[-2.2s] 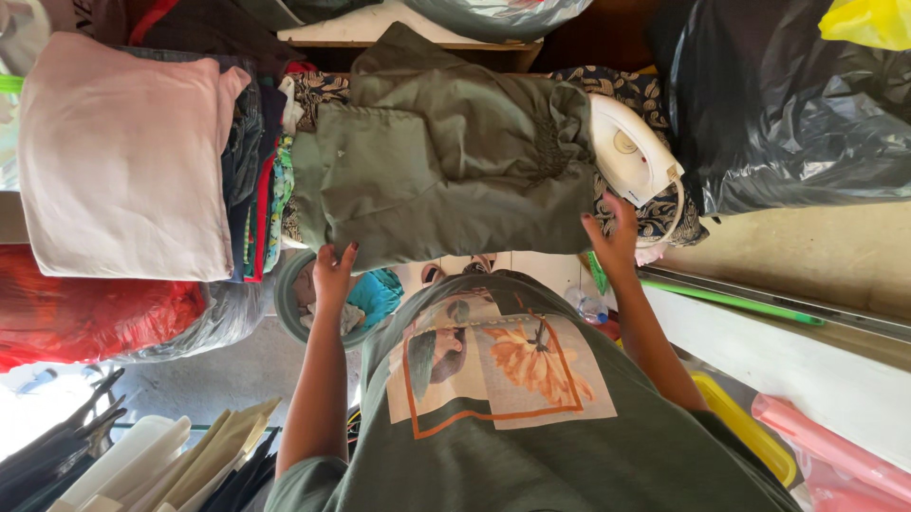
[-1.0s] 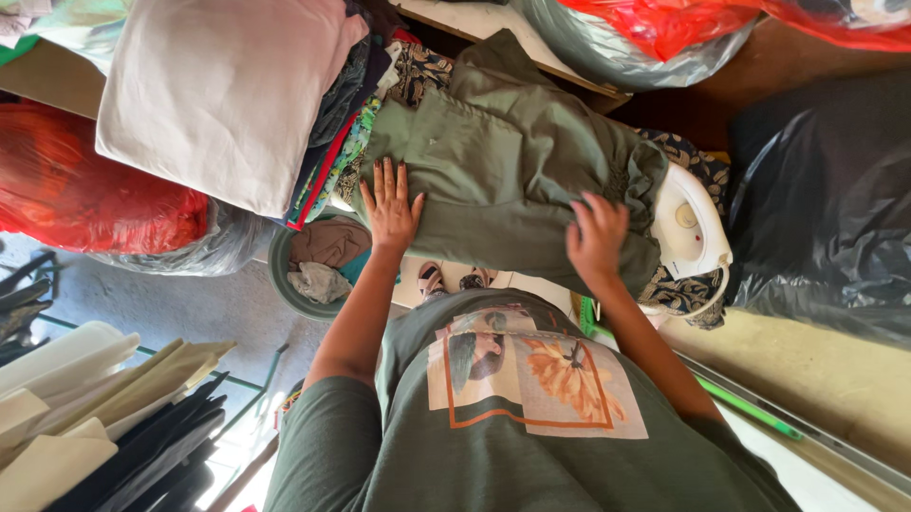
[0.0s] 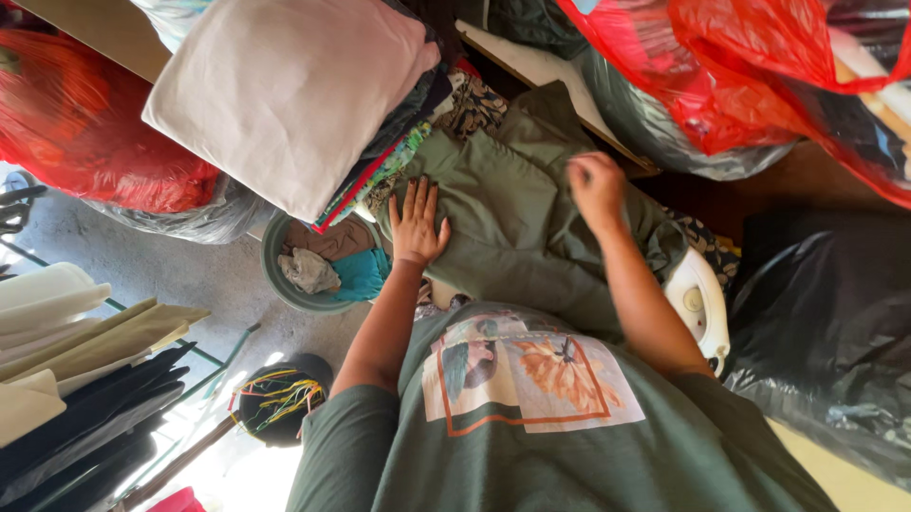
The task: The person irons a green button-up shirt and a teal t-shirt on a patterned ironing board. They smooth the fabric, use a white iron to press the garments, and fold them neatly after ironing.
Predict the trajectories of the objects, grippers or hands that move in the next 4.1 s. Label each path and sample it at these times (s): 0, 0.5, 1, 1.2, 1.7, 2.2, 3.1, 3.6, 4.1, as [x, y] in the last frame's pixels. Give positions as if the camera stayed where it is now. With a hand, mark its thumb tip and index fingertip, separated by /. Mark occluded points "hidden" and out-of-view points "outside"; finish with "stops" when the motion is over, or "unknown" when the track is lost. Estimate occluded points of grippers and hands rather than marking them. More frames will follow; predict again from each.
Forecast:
olive green button-up shirt: [527, 213] [542, 201] [545, 229] [550, 232] [564, 245] [567, 255] [563, 248] [528, 247] [518, 237]
white electric iron: [697, 306] [697, 306] [697, 306] [697, 306] [697, 306] [697, 306] [703, 319] [689, 307] [612, 315]
left hand: [446, 219]/[432, 184] [428, 196]/[461, 207] [456, 213]/[456, 211] [459, 212]/[464, 209] [507, 266]/[511, 234] [505, 282]/[509, 239] [554, 330]/[564, 294] [595, 384]/[611, 349] [527, 298]/[527, 279]
right hand: [572, 166]/[573, 156] [520, 225]/[519, 215] [528, 272]/[548, 268] [544, 262]/[553, 259] [514, 273]/[525, 253] [568, 306]/[599, 291] [688, 371]/[717, 359] [702, 318]/[728, 298] [628, 348]/[642, 318]

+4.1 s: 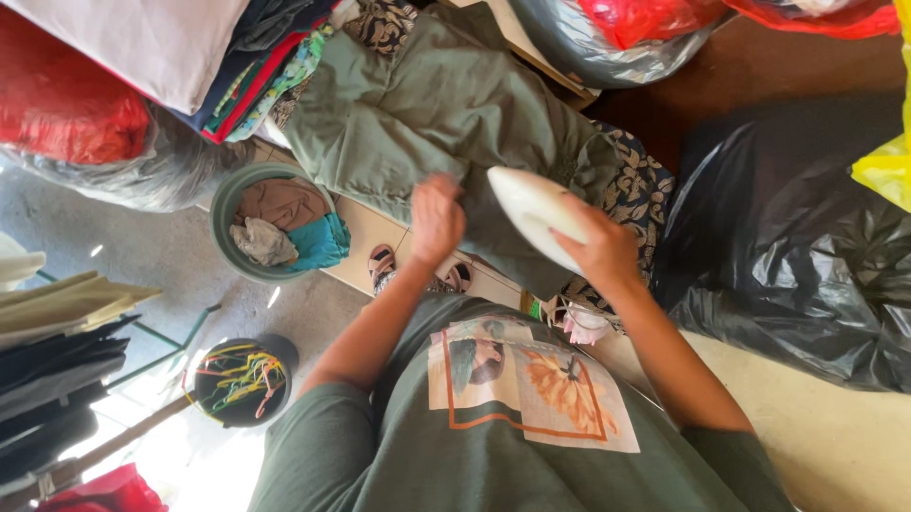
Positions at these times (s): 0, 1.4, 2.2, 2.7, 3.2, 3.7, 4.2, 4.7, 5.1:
olive green button-up shirt: [448, 135] [488, 152] [507, 152] [523, 167] [517, 168] [481, 151] [483, 151] [480, 157] [493, 173]
white electric iron: [544, 216] [591, 239] [472, 201] [496, 224] [631, 314] [629, 281] stops
left hand: [460, 205]/[458, 181] [416, 175]/[400, 136] [404, 160]/[405, 125] [414, 163]/[417, 127] [414, 160]/[415, 124] [431, 180]/[437, 142] [433, 178]/[439, 140] [457, 48]/[437, 23] [467, 43]/[447, 34]
right hand: [552, 232]/[565, 197] [595, 239]/[609, 217] [476, 208]/[480, 177] [499, 234]/[512, 203] [636, 313]/[667, 312] [522, 234]/[548, 212] [549, 227]/[566, 213] [601, 183]/[620, 171] [619, 187]/[622, 177]

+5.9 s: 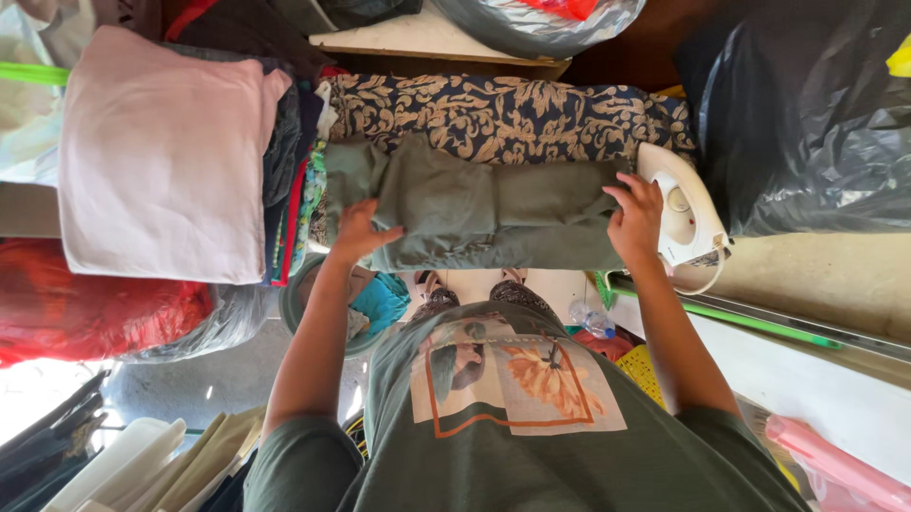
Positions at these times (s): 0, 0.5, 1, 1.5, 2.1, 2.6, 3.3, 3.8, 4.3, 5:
olive green button-up shirt: [477, 210] [480, 208] [487, 210] [490, 203] [489, 193] [485, 189] [478, 189] [466, 191] [462, 192] [405, 197]
left hand: [398, 232]/[376, 203] [399, 179]/[390, 174] [393, 215]/[378, 204] [398, 152]/[385, 153] [378, 112]/[362, 115] [458, 159]/[433, 124] [448, 195]/[430, 160] [430, 218]/[415, 184] [431, 211]/[414, 179] [385, 202]/[348, 182]
right hand: [622, 213]/[606, 195] [495, 190]/[513, 163] [518, 215]/[520, 191] [612, 173]/[631, 187] [639, 177]/[653, 165] [508, 169]/[523, 138] [593, 199]/[615, 178] [610, 171]/[638, 181] [587, 175]/[598, 159] [468, 209]/[465, 190]

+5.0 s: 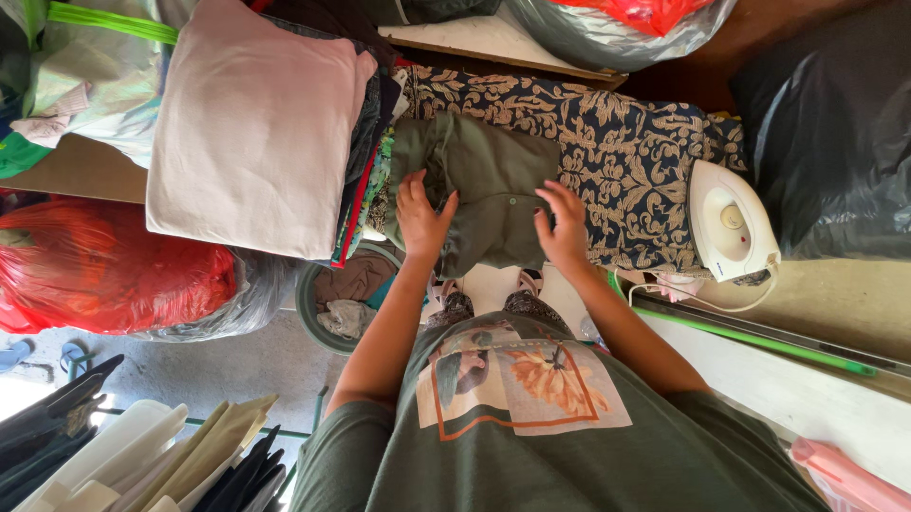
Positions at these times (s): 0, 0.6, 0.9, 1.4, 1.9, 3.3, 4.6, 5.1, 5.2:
olive green button-up shirt: [477, 192] [475, 174] [480, 179] [473, 175] [470, 177] [482, 188] [542, 191] [582, 217] [578, 220]
left hand: [453, 196]/[422, 172] [453, 176]/[439, 157] [441, 180]/[435, 169] [490, 184]/[479, 148] [482, 166]/[473, 132] [427, 116]/[418, 98] [527, 199]/[494, 188] [485, 208]/[539, 177] [486, 204]/[530, 179]
right hand: [539, 210]/[539, 191] [467, 209]/[467, 199] [479, 170]/[482, 164] [472, 161]/[468, 148] [490, 161]/[504, 133] [520, 198]/[539, 170] [581, 189]/[569, 151] [665, 237]/[626, 220] [673, 244]/[626, 236]

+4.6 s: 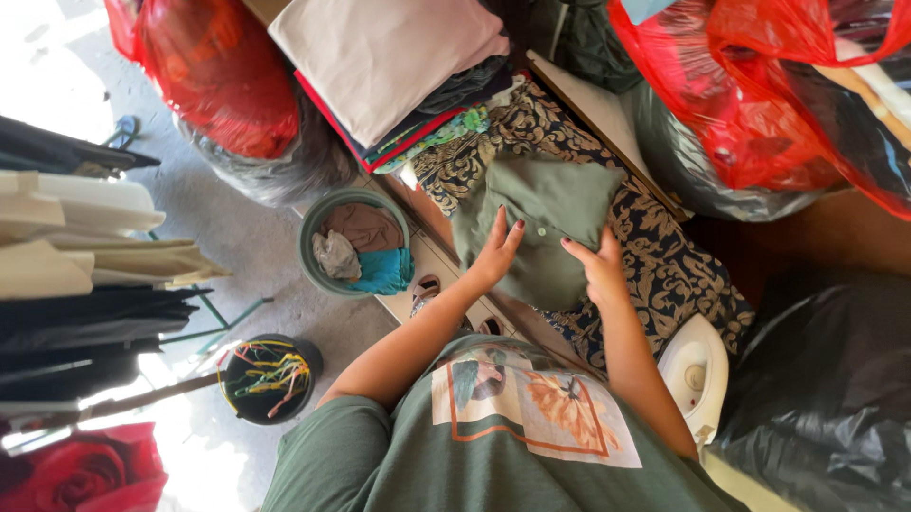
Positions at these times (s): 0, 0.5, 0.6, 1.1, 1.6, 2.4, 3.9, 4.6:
olive green button-up shirt: [538, 228] [548, 255] [543, 254] [585, 172] [526, 219] [529, 220] [536, 224] [535, 233]
left hand: [523, 224]/[507, 202] [486, 198]/[544, 213] [489, 195]/[536, 209] [530, 159]/[556, 161] [475, 212]/[460, 199] [480, 291]/[467, 275] [481, 174]/[474, 151] [575, 173]/[564, 163]
right hand: [566, 244]/[580, 212] [592, 307]/[574, 271] [593, 314]/[565, 280] [598, 277]/[560, 250] [551, 295]/[543, 275] [583, 275]/[597, 262] [540, 228]/[545, 204] [587, 235]/[610, 224]

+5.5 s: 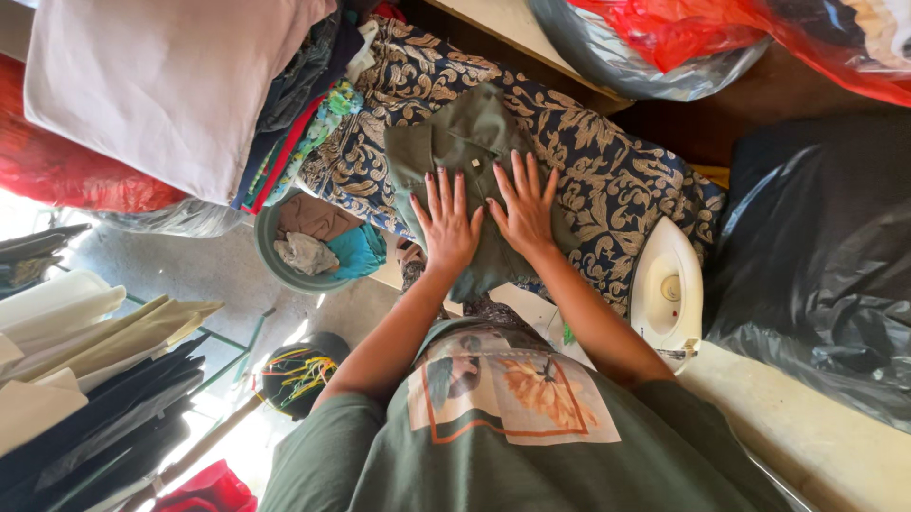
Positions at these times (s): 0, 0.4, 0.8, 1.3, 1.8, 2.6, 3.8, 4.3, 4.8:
olive green button-up shirt: [477, 192] [467, 197] [448, 196] [463, 187] [465, 183] [460, 177] [464, 181] stops
white electric iron: [668, 292] [668, 292] [639, 275] [570, 205] [507, 166] [538, 219] [473, 234] [452, 249] [479, 250]
left hand: [483, 207]/[459, 170] [466, 222]/[439, 187] [440, 262]/[413, 233] [492, 222]/[470, 187] [490, 210]/[473, 178] [487, 210]/[468, 178] [396, 206]/[388, 200] [393, 172]/[382, 174] [405, 179]/[386, 157]
right hand: [491, 200]/[499, 165] [513, 209]/[525, 178] [632, 291]/[657, 257] [578, 212]/[586, 176] [509, 157]/[503, 117] [545, 216]/[536, 178] [473, 247]/[451, 215] [448, 272]/[421, 242] [490, 267]/[483, 232]

